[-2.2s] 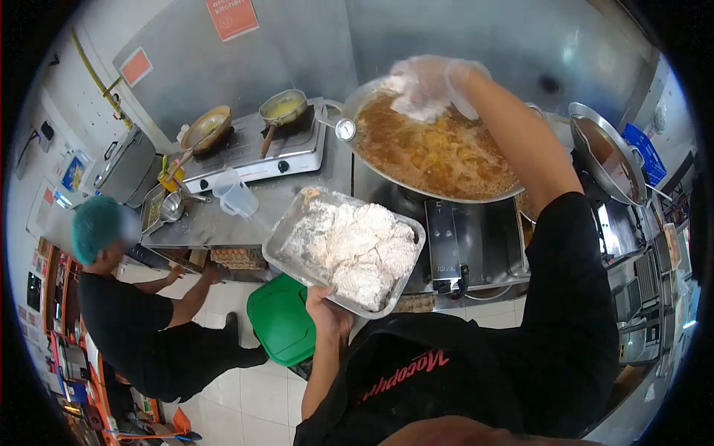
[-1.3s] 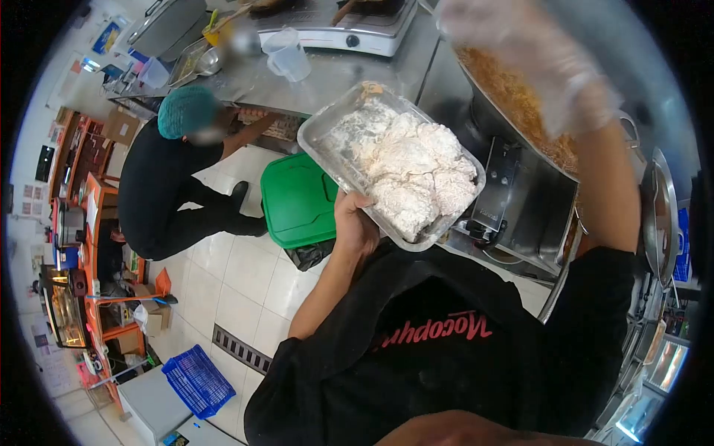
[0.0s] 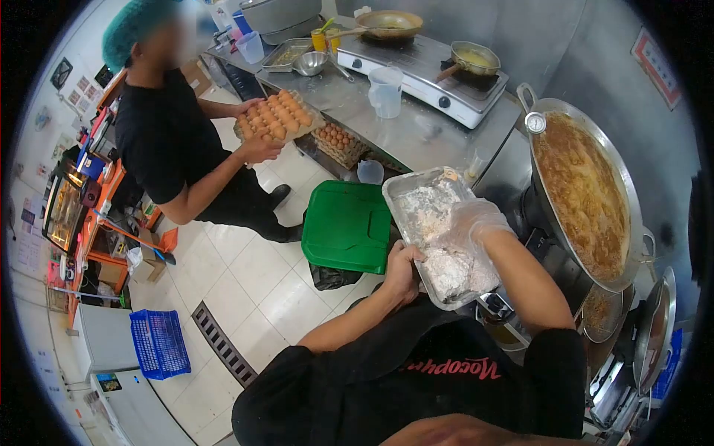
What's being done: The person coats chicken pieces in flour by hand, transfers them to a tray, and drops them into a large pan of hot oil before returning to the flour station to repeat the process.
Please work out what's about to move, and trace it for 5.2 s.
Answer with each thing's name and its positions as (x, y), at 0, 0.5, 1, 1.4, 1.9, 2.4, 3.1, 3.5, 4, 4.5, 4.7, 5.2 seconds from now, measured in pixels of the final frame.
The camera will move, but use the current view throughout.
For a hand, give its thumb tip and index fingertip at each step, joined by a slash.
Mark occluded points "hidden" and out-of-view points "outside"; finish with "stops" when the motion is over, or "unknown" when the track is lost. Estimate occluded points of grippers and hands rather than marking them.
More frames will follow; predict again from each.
rectangular metal tray: (443, 236) (441, 236) (441, 236) (439, 235) (444, 236) (444, 234) (448, 232) (452, 234) (450, 235) (452, 234) (462, 235) (462, 233)
floured chicken piece: (452, 229) (448, 232) (445, 229) (439, 225) (439, 229) (440, 227) (449, 210) (452, 223) (449, 224) (462, 212) (494, 191) (619, 150)
left hand: (421, 254)/(423, 236) (422, 253)/(421, 239) (422, 253)/(421, 240) (422, 254)/(420, 240) (423, 253)/(418, 243) (421, 251)/(417, 247) (421, 250)/(421, 243) (426, 251)/(426, 241) (426, 251)/(425, 240) (426, 254)/(441, 235) stops
right hand: (440, 243)/(464, 224) (439, 244)/(463, 227) (440, 245)/(460, 225) (439, 246)/(455, 210) (442, 247)/(446, 215) (450, 251)/(454, 213) (453, 229)/(458, 191) (455, 239)/(455, 205) (462, 242)/(455, 205) (468, 228)/(471, 185) (486, 210)/(488, 169) (616, 147)/(622, 124)

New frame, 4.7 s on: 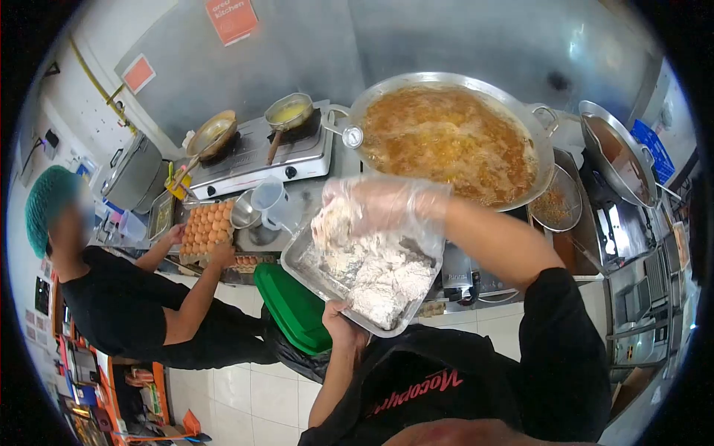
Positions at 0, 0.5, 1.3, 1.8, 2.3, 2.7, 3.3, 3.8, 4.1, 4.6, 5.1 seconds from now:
rectangular metal tray: (360, 265) (360, 264) (356, 269) (351, 273) (357, 280) (352, 276) (355, 275) (353, 275) (356, 273) stops
floured chicken piece: (337, 221) (423, 79) hidden hidden hidden hidden hidden hidden hidden hidden hidden
floured chicken piece: (379, 297) (378, 294) (378, 294) (379, 297) (370, 300) (366, 301) (351, 290) (351, 282) (352, 279) stops
left hand: (344, 301)/(352, 276) (344, 302)/(352, 277) (344, 304)/(346, 283) (341, 302)/(345, 280) (346, 307)/(347, 297) (342, 308)/(341, 292) (345, 304)/(343, 292) (347, 301)/(345, 283) stops
right hand: (339, 242)/(323, 208) (416, 80)/(410, 56) (417, 53)/(412, 44) (340, 267)/(345, 265) (386, 316)/(348, 289) (386, 313)/(343, 292) (373, 304)/(332, 279) (373, 292)/(336, 271) (376, 292)/(338, 265) (373, 292)/(336, 257) (365, 293)/(342, 257)

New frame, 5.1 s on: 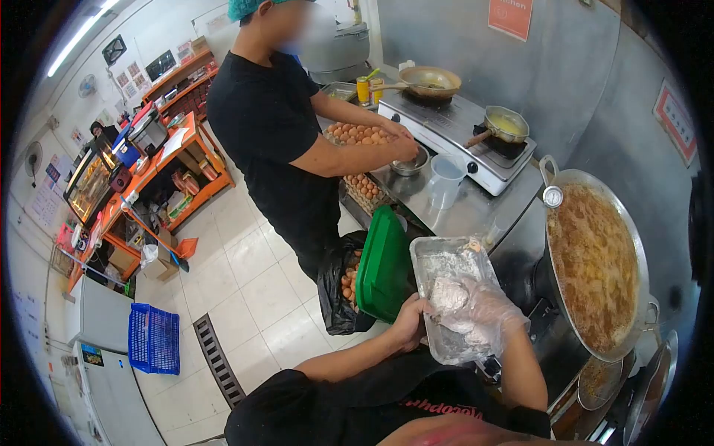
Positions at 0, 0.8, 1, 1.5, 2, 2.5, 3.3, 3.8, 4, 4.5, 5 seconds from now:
rectangular metal tray: (459, 299) (454, 297) (458, 298) (462, 301) (470, 302) (476, 302) (472, 298) (468, 298) stops
floured chicken piece: (451, 295) (443, 293) (447, 292) (449, 288) (471, 286) (508, 282) (615, 282) hidden hidden hidden hidden
left hand: (432, 309)/(439, 292) (429, 311)/(440, 294) (431, 311)/(444, 295) (434, 309)/(449, 298) (441, 309)/(456, 296) (442, 306)/(459, 290) (440, 305)/(453, 290) stops
right hand: (448, 320)/(458, 277) (438, 312)/(454, 277) (434, 315)/(447, 279) (439, 307)/(442, 287) (466, 295)/(468, 276) (508, 289)/(509, 265) (631, 267)/(635, 247) (511, 280)/(511, 277) (490, 305)/(491, 296) (492, 306)/(490, 301) (482, 315)/(482, 312)

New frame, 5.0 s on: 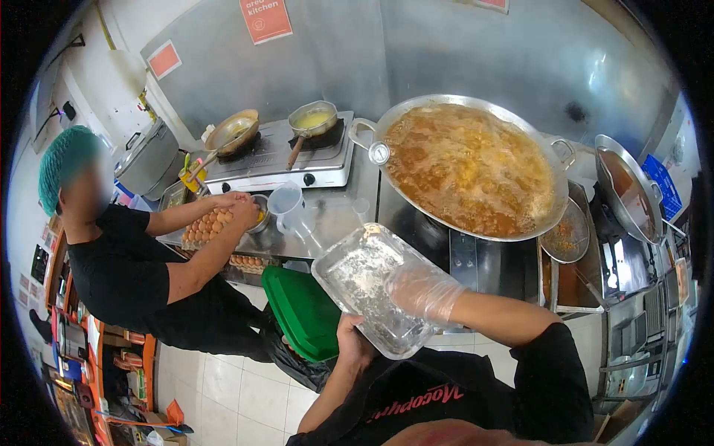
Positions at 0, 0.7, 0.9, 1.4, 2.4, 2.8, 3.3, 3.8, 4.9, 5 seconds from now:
rectangular metal tray: (379, 290) (381, 291) (382, 287) (386, 285) (381, 285) (391, 312) (389, 376) (411, 394) (565, 362) (586, 341)
small clump of floured scraps: hidden (386, 293) (379, 291) (407, 130) hidden hidden hidden hidden hidden hidden
left hand: (361, 318)/(366, 295) (361, 317)/(369, 296) (362, 316)/(374, 296) (359, 317)/(366, 296) (370, 316)/(373, 301) (394, 351)/(398, 337) (409, 402)/(402, 382) (426, 426)/(427, 411) (556, 400)/(550, 384) (580, 373)/(572, 362)
right hand: (403, 293)/(402, 289) (394, 291)/(393, 286) (393, 283)/(385, 277) (401, 138)/(402, 136) (403, 259)/(395, 255) (391, 303)/(392, 300) (409, 362)/(400, 316) (473, 387)/(469, 346) (628, 414)/(621, 409) (634, 403)/(627, 402)

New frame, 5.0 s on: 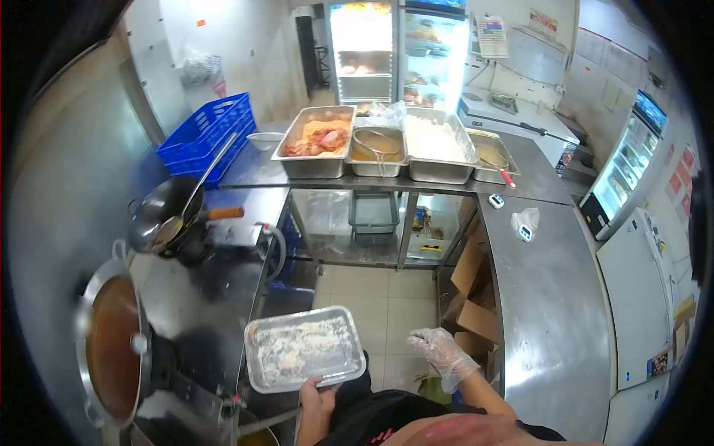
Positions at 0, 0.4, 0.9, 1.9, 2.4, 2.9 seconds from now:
rectangular metal tray: (305, 349) (352, 173) (400, 103) (413, 95) (411, 93) (392, 112)
left hand: (318, 375)/(318, 363) (358, 200)/(360, 198) (407, 121)/(396, 114) (412, 111)/(402, 101) (411, 110)/(403, 102) (391, 120)/(392, 122)
right hand: (409, 340)/(411, 335) (456, 253)/(458, 255) (476, 147)/(474, 149) (459, 144)/(458, 148) (458, 147)/(456, 153) (456, 150)/(454, 153)

